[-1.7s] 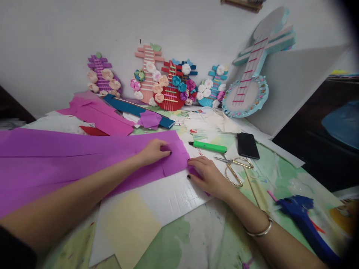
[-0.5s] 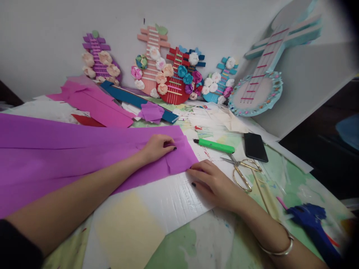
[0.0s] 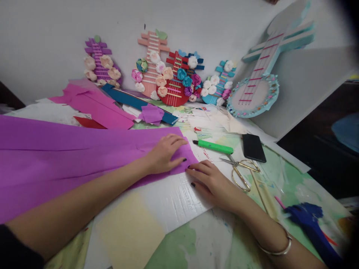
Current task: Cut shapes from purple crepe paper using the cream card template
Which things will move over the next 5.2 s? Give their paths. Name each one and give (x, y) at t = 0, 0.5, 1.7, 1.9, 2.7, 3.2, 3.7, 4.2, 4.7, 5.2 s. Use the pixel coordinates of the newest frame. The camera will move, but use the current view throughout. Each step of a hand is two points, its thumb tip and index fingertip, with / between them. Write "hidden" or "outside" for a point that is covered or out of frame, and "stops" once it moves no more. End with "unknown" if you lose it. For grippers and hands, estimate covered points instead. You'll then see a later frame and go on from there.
green utility knife: (214, 146) (214, 146) (235, 131) (227, 147) (227, 149) (228, 152) (228, 159) (228, 163) stops
small folded purple crepe paper square: (183, 158) (185, 159) (191, 161) stops
left hand: (183, 157)/(188, 145) (181, 170)/(192, 153) (179, 160)/(188, 165) (180, 163)/(193, 171) (180, 164)/(190, 168) (180, 163)/(192, 168) (178, 162)/(188, 166) (180, 165)/(189, 170) (180, 164)/(188, 170) (182, 163)/(192, 168)
right hand: (195, 183)/(184, 174) (199, 182)/(189, 166) (235, 141)/(230, 137) (228, 146)/(226, 142) (224, 151)/(228, 152) (226, 148)/(229, 155) (237, 168)/(233, 162) (240, 168)/(232, 162) (240, 168)/(231, 162) (237, 165)/(226, 160)

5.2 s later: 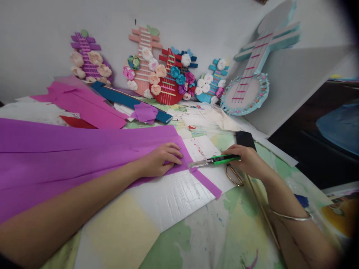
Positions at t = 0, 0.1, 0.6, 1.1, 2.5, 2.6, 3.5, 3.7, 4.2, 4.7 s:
green utility knife: (220, 160) (220, 159) (214, 160) (215, 162) (216, 163) (217, 163) (216, 163) (213, 164) (214, 165) (209, 167)
small folded purple crepe paper square: (185, 158) (185, 158) (183, 161) (183, 161) (182, 162) (181, 162) (180, 161) stops
right hand: (231, 161)/(220, 157) (231, 161)/(221, 156) (224, 162)/(213, 157) (224, 163)/(214, 157) (227, 165)/(215, 159) (228, 165)/(216, 159) (227, 165)/(215, 159) (222, 166)/(212, 159) (224, 167)/(212, 161) (219, 169)/(207, 162)

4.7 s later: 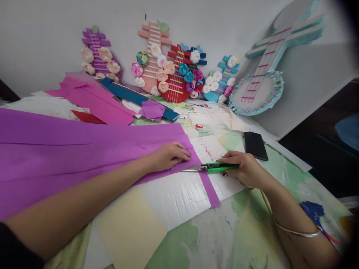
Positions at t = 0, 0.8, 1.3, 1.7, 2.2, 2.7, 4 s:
green utility knife: (216, 167) (230, 161) (230, 161) (225, 164) (212, 168) (213, 169) (213, 172)
right hand: (227, 170)/(215, 163) (240, 167)/(230, 160) (241, 167)/(231, 161) (235, 168)/(225, 161) (223, 171)/(212, 163) (225, 172)/(213, 165) (225, 175)/(213, 171)

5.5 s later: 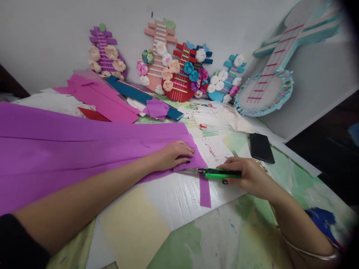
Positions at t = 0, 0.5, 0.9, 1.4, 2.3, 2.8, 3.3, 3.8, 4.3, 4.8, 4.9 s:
green utility knife: (215, 173) (218, 179) (231, 152) (229, 149) (222, 153) (219, 152) (223, 160) stops
gold-handled scissors: (236, 155) (236, 155) (236, 155) (236, 155) (236, 155) (236, 155) (251, 173) (249, 172) (254, 159) (267, 171) (269, 173)
small folded purple crepe paper square: (192, 161) (192, 160) (187, 156) (184, 153) (197, 130) (203, 120) (200, 123) stops
narrow purple crepe paper strip: (205, 192) (205, 192) (205, 192) (205, 192) (205, 192) (205, 192) (206, 189) (207, 185) (197, 185) (208, 212) (212, 214)
large purple crepe paper sheet: (96, 148) (96, 148) (96, 148) (96, 148) (96, 148) (96, 148) (96, 148) (94, 163) (93, 166) (87, 169) (83, 166)
left hand: (190, 160)/(197, 159) (189, 160)/(197, 160) (185, 149)/(191, 144) (182, 145)/(185, 136) unknown
right hand: (225, 178)/(216, 175) (231, 181)/(218, 176) (233, 161)/(229, 155) (235, 158)/(233, 155) (233, 164)/(227, 154) (225, 163)/(221, 155) (244, 169)/(244, 166) (245, 170)/(244, 163) (247, 163)/(245, 156) (245, 164)/(235, 162) (247, 165)/(237, 168)

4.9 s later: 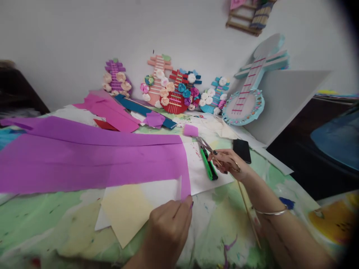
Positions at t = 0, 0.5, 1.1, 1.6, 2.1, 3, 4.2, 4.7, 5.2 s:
gold-handled scissors: (218, 157) (221, 178) (213, 171) (210, 173) (206, 174) (205, 176) (209, 176) (216, 177) (212, 173)
narrow purple crepe paper strip: (186, 189) (189, 193) (188, 192) (188, 194) (189, 194) (189, 195) (189, 197) (194, 209) (194, 209)
large purple crepe paper sheet: (100, 157) (123, 157) stops
left hand: (188, 206)/(193, 198) (192, 215)/(198, 201) (189, 213)/(197, 203) (187, 215)/(197, 203) (188, 217)/(197, 204) (189, 217)/(198, 204) (189, 217)/(198, 206) (195, 209)/(192, 191) (183, 202)/(175, 180)
right hand: (213, 157)/(210, 162) (222, 186)/(221, 191) (214, 178)/(214, 182) (212, 181)/(213, 185) (209, 181)/(209, 186) (206, 183)/(207, 187) (210, 182)/(213, 187) (217, 185)/(219, 190) (211, 179)/(218, 187)

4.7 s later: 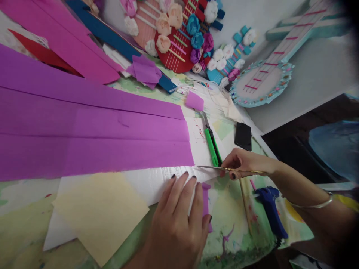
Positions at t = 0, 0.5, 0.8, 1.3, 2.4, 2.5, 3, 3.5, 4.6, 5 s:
gold-handled scissors: (228, 170) (224, 165) (223, 168) (221, 171) (216, 164) (216, 164) (216, 165) (216, 166) (224, 173) (220, 171)
left hand: (206, 213)/(202, 188) (187, 199)/(176, 167) (184, 200)/(173, 168) (186, 202)/(173, 168) (185, 200)/(173, 169) stops
right hand: (228, 180)/(223, 179) (223, 172)/(222, 176) (224, 178)/(221, 179) (217, 179)/(212, 180) (217, 174)/(211, 175) (218, 174)/(212, 176) (217, 176)/(211, 176) (216, 178)/(211, 176) (224, 185)/(219, 182) (219, 182)/(216, 181)

